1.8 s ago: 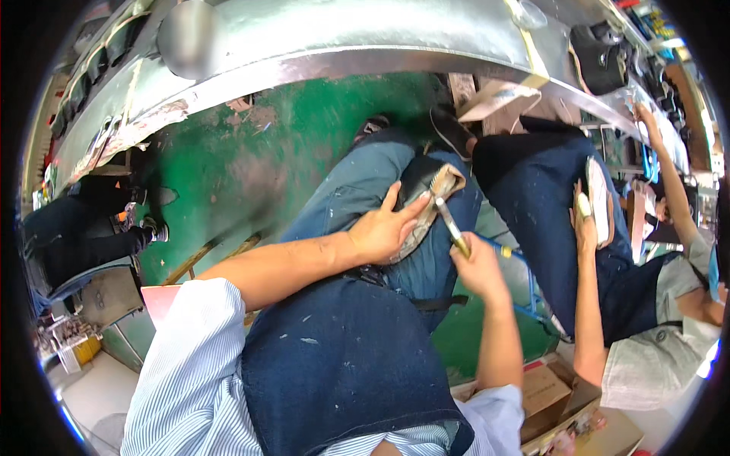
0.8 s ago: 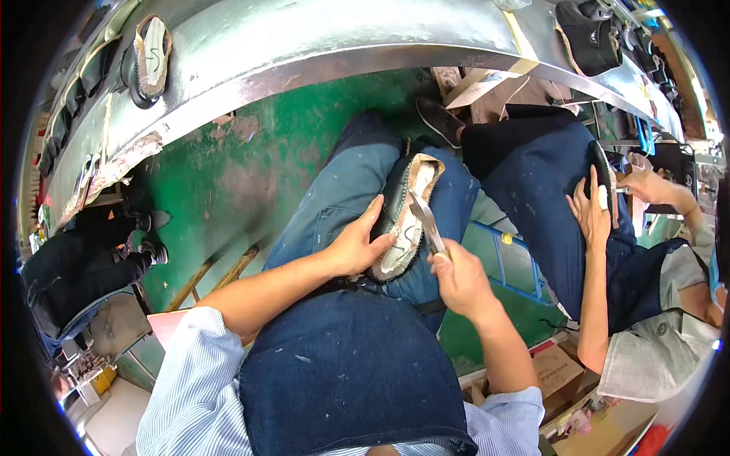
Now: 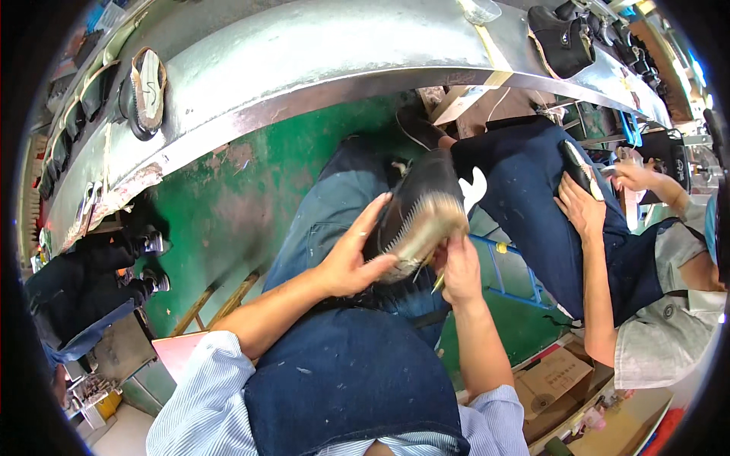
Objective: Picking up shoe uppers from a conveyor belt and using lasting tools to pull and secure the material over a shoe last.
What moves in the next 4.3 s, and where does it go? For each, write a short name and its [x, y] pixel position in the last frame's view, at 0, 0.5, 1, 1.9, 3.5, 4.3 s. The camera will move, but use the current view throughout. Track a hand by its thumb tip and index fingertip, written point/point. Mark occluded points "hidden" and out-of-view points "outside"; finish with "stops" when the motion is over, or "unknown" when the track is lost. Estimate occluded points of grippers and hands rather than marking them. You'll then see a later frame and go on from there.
metal lasting pliers with yellow handles: [465, 207] [441, 216] [413, 221] [427, 185] [442, 211] [450, 215]
black boot upper on a last: [420, 217] [375, 233] [277, 217] [327, 199] outside outside
black boot upper on a last: [144, 92] [144, 92] [144, 92] [144, 92] [154, 91] [294, 231]
left hand: [392, 259]/[382, 199] [369, 305]/[373, 216] [379, 272]/[359, 203] [393, 276]/[394, 176] [157, 45]/[141, 45] [286, 211]/[285, 150]
right hand: [457, 225]/[433, 226] [419, 243]/[419, 229] [383, 250]/[399, 216] [397, 205]/[407, 189] [436, 227]/[453, 218] [437, 246]/[441, 232]

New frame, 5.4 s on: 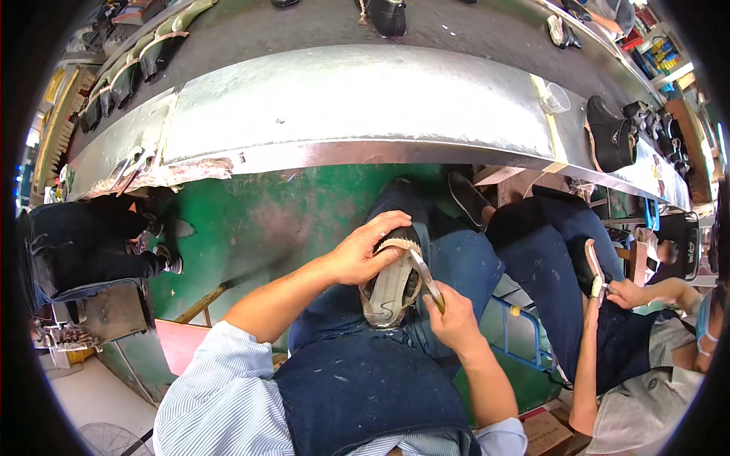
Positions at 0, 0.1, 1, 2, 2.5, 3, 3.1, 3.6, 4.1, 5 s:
metal lasting pliers with yellow handles: [427, 279] [423, 279] [425, 268] [478, 307] [451, 319] [460, 317] [464, 316] [452, 303] [448, 309] [486, 251]
black boot upper on a last: [391, 277] [390, 276] [393, 280] [444, 288] [449, 281] [456, 281] [457, 281] [445, 283] [443, 275] [443, 275]
left hand: [398, 254]/[410, 223] [397, 254]/[410, 223] [400, 258]/[414, 216] [415, 322]/[432, 274] [424, 319]/[423, 267] [430, 321]/[429, 269] [431, 322]/[430, 271] [428, 285]/[428, 272] [426, 263]/[427, 255] [438, 285]/[451, 259]
right hand: [427, 298]/[432, 285] [424, 292]/[428, 279] [423, 293]/[431, 281] [458, 326]/[458, 317] [470, 338]/[472, 311] [471, 342]/[477, 314] [474, 340]/[479, 316] [456, 323]/[463, 317] [445, 337]/[451, 323] [481, 275]/[479, 277]

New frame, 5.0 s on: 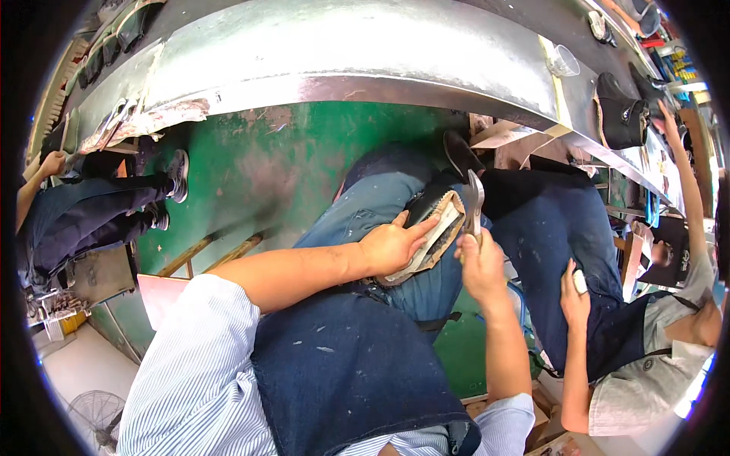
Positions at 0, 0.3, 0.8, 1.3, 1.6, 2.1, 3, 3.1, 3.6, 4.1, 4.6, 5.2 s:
metal lasting pliers with yellow handles: [473, 210] [446, 228] [444, 250] [423, 264] [443, 269] [421, 243] [465, 293] [465, 297] [461, 291] [448, 275] [454, 268] [454, 245]
black boot upper on a last: [427, 233] [425, 235] [427, 240] [427, 241] [426, 233] [403, 234] [431, 244] [429, 251] [438, 254] [428, 251] [433, 243] [429, 237]
left hand: [420, 242]/[436, 216] [420, 251]/[435, 225] [404, 254]/[401, 226] [403, 259]/[404, 223] [394, 263]/[407, 214] [362, 249]/[389, 215] [446, 226]/[455, 182] [464, 203]/[451, 196] [427, 225]/[431, 224] [416, 236]/[416, 222] [436, 252]/[430, 200] [423, 238]/[437, 207]
right hand: [466, 235]/[464, 237] [447, 247]/[456, 251] [439, 270]/[442, 270] [423, 283]/[433, 283] [439, 290]/[435, 295] [413, 275]/[417, 270] [451, 314]/[450, 300] [451, 315]/[451, 301] [462, 322]/[466, 298] [454, 298]/[460, 290] [463, 290]/[471, 269] [456, 269]/[446, 269]

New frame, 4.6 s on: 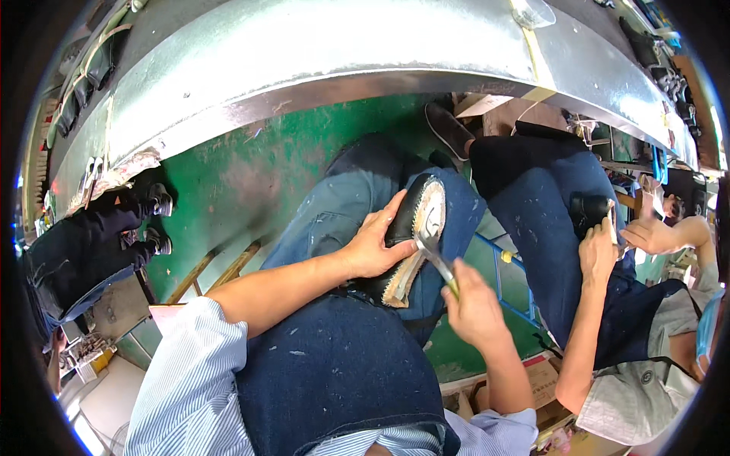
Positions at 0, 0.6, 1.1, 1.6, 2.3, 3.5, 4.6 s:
metal lasting pliers with yellow handles: [438, 263] [435, 238] [435, 205] [436, 233] [416, 272] [412, 295] [412, 295]
black boot upper on a last: [413, 239] [407, 233] [409, 235] [410, 235] [415, 233] [398, 218] [413, 221]
left hand: [416, 250]/[405, 192] [401, 235]/[412, 199] [407, 238]/[426, 206] [414, 237]/[384, 197] [398, 269]/[388, 211] [379, 190]/[412, 207] [409, 179]/[427, 198]
right hand: [450, 287]/[458, 263] [440, 265]/[430, 265] [443, 224]/[451, 244] [441, 262]/[449, 257] [419, 293]/[426, 283] [395, 301]/[432, 265] [451, 197]/[424, 190]

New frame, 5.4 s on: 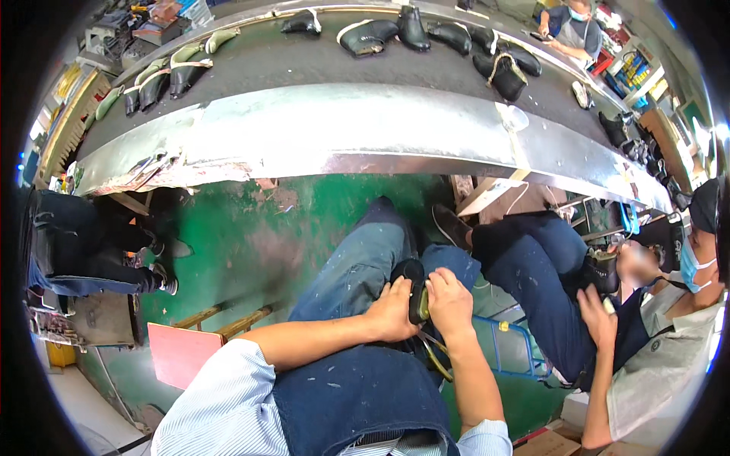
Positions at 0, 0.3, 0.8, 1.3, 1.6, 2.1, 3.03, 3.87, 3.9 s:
metal lasting pliers with yellow handles: [431, 349] [431, 349] [431, 349] [431, 327] [439, 299] [437, 273] [432, 272] [416, 290] [414, 290]
black boot upper on a last: [412, 291] [417, 293] [391, 269] [456, 60] [463, 67] stops
black boot upper on a last: [367, 38] [367, 38] [367, 38] [367, 38] [367, 38] [358, 43] [364, 58] stops
black boot upper on a last: [412, 28] [412, 28] [412, 28] [412, 28] [412, 28] [412, 28] [409, 23] [413, 58] [413, 58]
left hand: [418, 324]/[408, 279] [418, 328]/[413, 281] [385, 285]/[390, 258] [464, 69]/[452, 52] [435, 88]/[443, 61] [397, 38]/[382, 22] [421, 45]/[407, 33] [396, 65]/[365, 51] [393, 64]/[367, 47]
right hand: [427, 284]/[431, 278] [436, 284]/[440, 286] [442, 320]/[456, 305] [439, 332]/[449, 320] [452, 303]/[457, 292] [453, 279]/[461, 271] [448, 277]/[454, 271] [427, 297]/[434, 286] [426, 298]/[433, 287]

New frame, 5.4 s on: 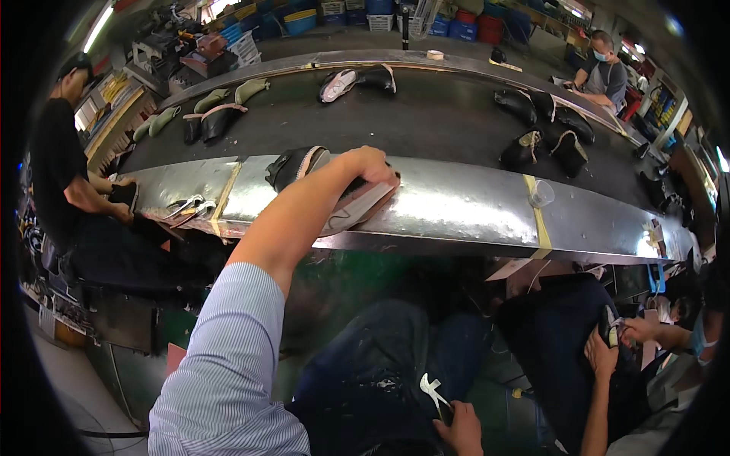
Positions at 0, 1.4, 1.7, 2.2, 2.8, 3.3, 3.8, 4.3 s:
metal lasting pliers with yellow handles: [437, 398] [445, 356] [454, 364] [447, 341] [479, 359] [499, 411] [483, 390] [488, 385]
black boot upper on a last: [360, 202] [418, 350] [418, 351] [420, 349] [447, 359] [461, 370] [468, 372] [469, 374]
left hand: [397, 184]/[378, 159] [420, 335]/[429, 306] [421, 329]/[427, 306] [421, 335]/[429, 303] [419, 391]/[425, 343] [497, 346]/[495, 321] [466, 344]/[470, 357] [464, 347]/[467, 359]
right hand: [437, 420]/[453, 406] [447, 374]/[452, 361] [454, 392]/[457, 388] [440, 364]/[446, 362] [447, 385]/[454, 367] [488, 422]/[490, 412] [480, 406]/[467, 399] [485, 401]/[474, 401]

